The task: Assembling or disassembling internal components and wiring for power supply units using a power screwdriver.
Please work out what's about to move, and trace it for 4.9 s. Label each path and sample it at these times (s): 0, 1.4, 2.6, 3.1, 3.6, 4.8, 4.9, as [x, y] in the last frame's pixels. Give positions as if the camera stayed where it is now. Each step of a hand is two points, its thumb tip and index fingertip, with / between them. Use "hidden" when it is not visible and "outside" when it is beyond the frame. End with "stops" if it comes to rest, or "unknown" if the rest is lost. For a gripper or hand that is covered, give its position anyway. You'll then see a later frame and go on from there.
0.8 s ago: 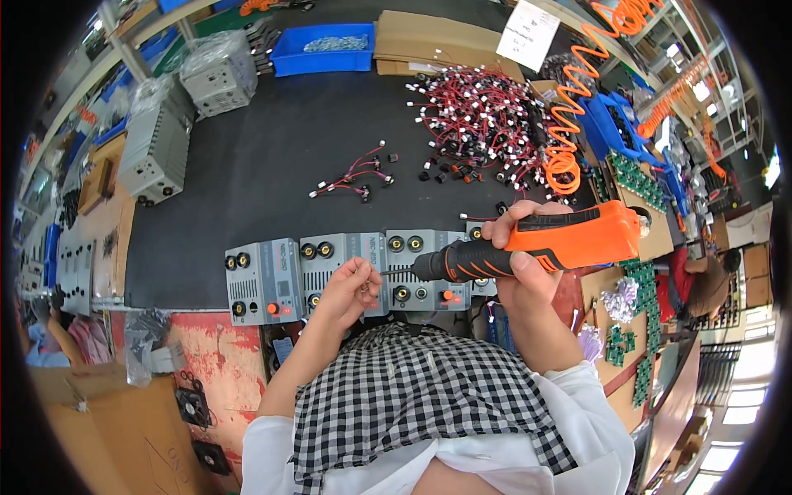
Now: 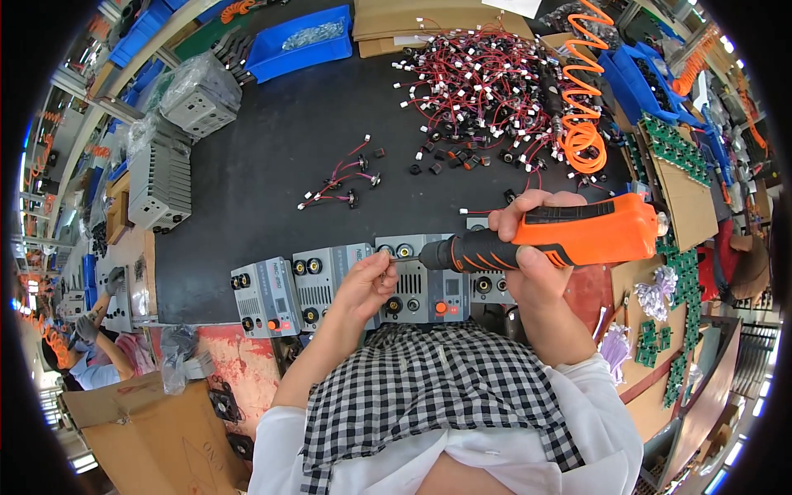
orange and black power screwdriver: [544, 238] [236, 324] [176, 295] [172, 305] [185, 318] [184, 342] [182, 347]
small black socket connector: hidden [208, 358] [280, 316] [279, 314] [265, 321] stops
left hand: [384, 255]/[391, 260] [202, 354]/[214, 348] [276, 319]/[275, 308] [274, 318]/[276, 307] [272, 340]/[277, 336] [255, 331]/[266, 334] [254, 331]/[266, 334]
right hand: [518, 255]/[558, 203] [233, 336]/[225, 279] [188, 322]/[172, 296] [185, 336]/[175, 320] [191, 333]/[173, 299] [191, 353]/[172, 324] [191, 358]/[172, 332]

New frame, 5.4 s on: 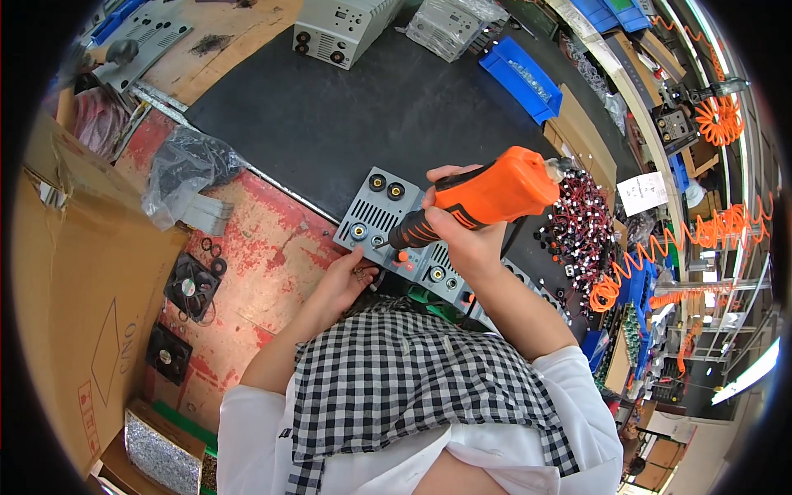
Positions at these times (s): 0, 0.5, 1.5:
orange and black power screwdriver: [476, 198] [422, 189] [537, 402]
left hand: [358, 246]/[371, 252] [363, 244]/[370, 244] [165, 418]/[176, 413]
right hand: [434, 213]/[453, 177] [374, 229]/[376, 195] [532, 410]/[553, 375]

